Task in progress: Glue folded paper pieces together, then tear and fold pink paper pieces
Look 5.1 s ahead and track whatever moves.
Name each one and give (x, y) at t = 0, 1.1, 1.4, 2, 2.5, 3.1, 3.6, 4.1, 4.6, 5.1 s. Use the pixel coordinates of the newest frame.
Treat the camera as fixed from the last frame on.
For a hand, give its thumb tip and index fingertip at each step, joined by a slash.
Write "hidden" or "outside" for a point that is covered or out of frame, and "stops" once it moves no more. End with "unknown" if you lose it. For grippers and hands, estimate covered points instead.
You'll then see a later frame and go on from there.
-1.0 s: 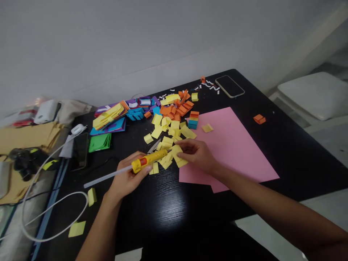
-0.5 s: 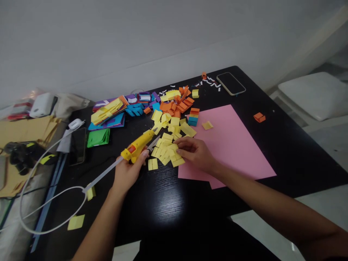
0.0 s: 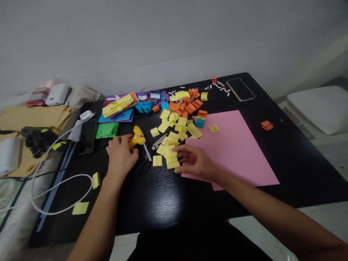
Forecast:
yellow hot glue gun: (137, 137) (139, 140) (139, 140) (139, 140) (139, 138) (154, 150) (163, 156) (164, 156) (160, 153) (167, 158)
yellow strip of joined folded paper: (172, 158) (175, 158) (175, 158) (176, 154) (184, 152) (187, 148) (188, 148) (187, 148) (188, 146) (188, 145)
left hand: (134, 147)/(132, 137) (172, 158)/(172, 155) (172, 159)/(172, 157) (176, 162)/(177, 160) (132, 147)/(131, 135) (153, 155)/(153, 148) (162, 161)/(163, 159) (163, 160)/(163, 162) (159, 158)/(157, 160) (166, 163)/(165, 163)
right hand: (176, 174)/(173, 151) (177, 163)/(174, 149) (176, 162)/(175, 151) (177, 159)/(176, 153) (181, 152)/(182, 145) (184, 148)/(185, 141) (183, 148)/(186, 143) (184, 148)/(186, 144) (185, 146)/(187, 141) (186, 144)/(189, 141)

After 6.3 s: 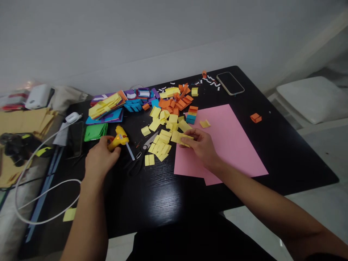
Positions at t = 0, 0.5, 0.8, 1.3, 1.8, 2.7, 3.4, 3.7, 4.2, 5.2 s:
yellow strip of joined folded paper: (182, 138) (181, 140) (180, 140) (175, 146) (174, 148) (174, 150) (174, 151) (173, 152) (172, 154) (170, 154)
small folded yellow paper piece: (154, 148) (154, 148) (158, 148) (166, 153) (167, 153) (166, 152) (166, 153) (166, 155) stops
left hand: (118, 146)/(114, 140) (162, 148)/(157, 147) (162, 152)/(160, 151) (166, 154)/(163, 153) (164, 153)/(161, 152) (164, 151)/(160, 151) (166, 154)/(163, 145) (167, 162)/(168, 146) (166, 163)/(169, 151) (166, 157)/(165, 157)
right hand: (179, 137)/(184, 135) (178, 139)/(183, 137) (178, 139)/(182, 137) (172, 148)/(177, 145) (170, 153)/(174, 148) (171, 153)/(173, 148) (170, 154)/(173, 149) (170, 156)/(172, 150) (169, 158)/(172, 151) (169, 159)/(171, 153)

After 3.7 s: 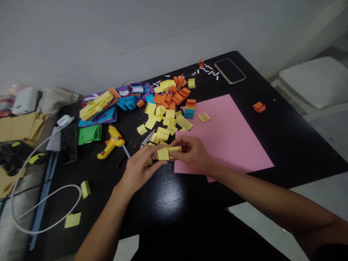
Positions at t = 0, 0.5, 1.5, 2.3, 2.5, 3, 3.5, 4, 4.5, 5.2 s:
yellow strip of joined folded paper: (171, 151) (171, 152) (168, 153) (168, 149) (165, 146) (165, 148) (163, 146) (161, 148) (163, 149) (168, 153)
left hand: (166, 162)/(166, 145) (164, 162)/(167, 149) (164, 156)/(163, 156) (165, 155)/(162, 160) (166, 155)/(162, 161) (165, 154)/(162, 158) (166, 153)/(165, 156) (166, 154)/(165, 157) (164, 154)/(161, 151) (164, 164)/(162, 152)
right hand: (168, 155)/(170, 148) (167, 157)/(170, 150) (167, 158)/(169, 152) (166, 157)/(170, 146) (165, 157)/(169, 147) (164, 158)/(169, 153) (164, 156)/(168, 155) (164, 160)/(167, 155) (166, 163)/(164, 146) (165, 169)/(165, 151)

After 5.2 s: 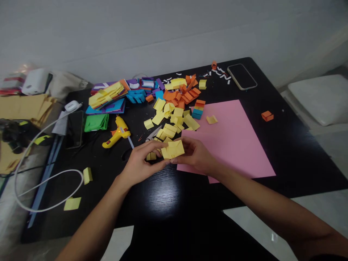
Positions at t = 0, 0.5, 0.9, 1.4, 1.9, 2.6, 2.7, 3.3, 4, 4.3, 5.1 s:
yellow hot glue gun: (119, 133) (119, 133) (119, 133) (119, 133) (119, 133) (119, 133) (119, 133) (121, 127) (152, 148) (156, 148) (150, 145)
yellow strip of joined folded paper: (174, 149) (171, 150) (173, 148) (173, 150) (174, 150) (173, 159) (175, 153) (176, 143) (181, 143) (182, 144) (182, 141)
left hand: (169, 159)/(168, 147) (166, 156)/(169, 145) (170, 153)/(168, 152) (172, 153)/(168, 154) (172, 155)/(168, 161) (167, 153)/(166, 157) (148, 139)/(151, 140) (122, 135)/(118, 127) (153, 153)/(151, 156) (156, 154)/(151, 158) (152, 151)/(144, 156)
right hand: (171, 164)/(172, 147) (173, 155)/(171, 143) (171, 154)/(172, 148) (169, 157)/(170, 152) (172, 150)/(174, 150) (169, 158)/(174, 154) (173, 151)/(177, 146) (176, 143)/(180, 138) (177, 145)/(182, 138) (177, 146)/(182, 139) (178, 142)/(184, 135)

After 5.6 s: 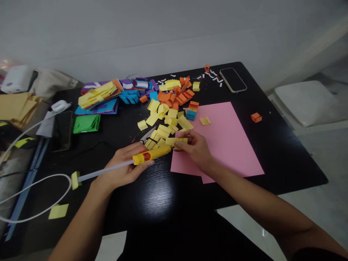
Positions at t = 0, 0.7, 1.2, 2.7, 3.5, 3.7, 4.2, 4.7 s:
yellow hot glue gun: (152, 154) (144, 149) (109, 133) (108, 136) stops
yellow strip of joined folded paper: (177, 142) (177, 141) (177, 139) (172, 150) (170, 150) stops
small folded yellow paper piece: (144, 157) (144, 157) (144, 157) (162, 153) stops
left hand: (152, 160)/(148, 163) (146, 155)/(137, 161) (111, 138)/(105, 133) (163, 159)/(164, 147) (162, 160)/(165, 148) (164, 161)/(165, 147) (164, 155)/(161, 154) (163, 154)/(161, 154)
right hand: (173, 142)/(179, 138) (174, 140)/(180, 137) (174, 139)/(179, 135) (167, 154)/(173, 147) (165, 155)/(172, 147) (165, 155)/(172, 147) (165, 156)/(168, 150) (165, 156)/(168, 149)

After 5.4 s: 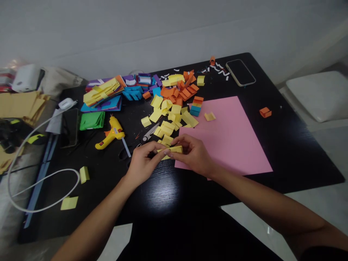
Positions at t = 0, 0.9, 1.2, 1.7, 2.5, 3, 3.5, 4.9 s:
yellow hot glue gun: (113, 133) (113, 133) (113, 133) (115, 129) (136, 146) (144, 149) hidden (114, 136)
yellow strip of joined folded paper: (172, 150) (169, 144) (174, 143) (177, 145) (175, 142) (178, 142) (178, 141) (175, 151)
left hand: (168, 151)/(168, 152) (170, 153)/(165, 156) (141, 137)/(144, 136) (118, 137)/(112, 130) (139, 153)/(144, 153) (147, 156)/(146, 159) unknown
right hand: (167, 155)/(171, 146) (170, 151)/(174, 140) (172, 147)/(173, 140) (179, 139)/(175, 140) (171, 145)/(175, 139) (171, 147)/(173, 140) (173, 145)/(175, 138) (170, 149)/(175, 146)

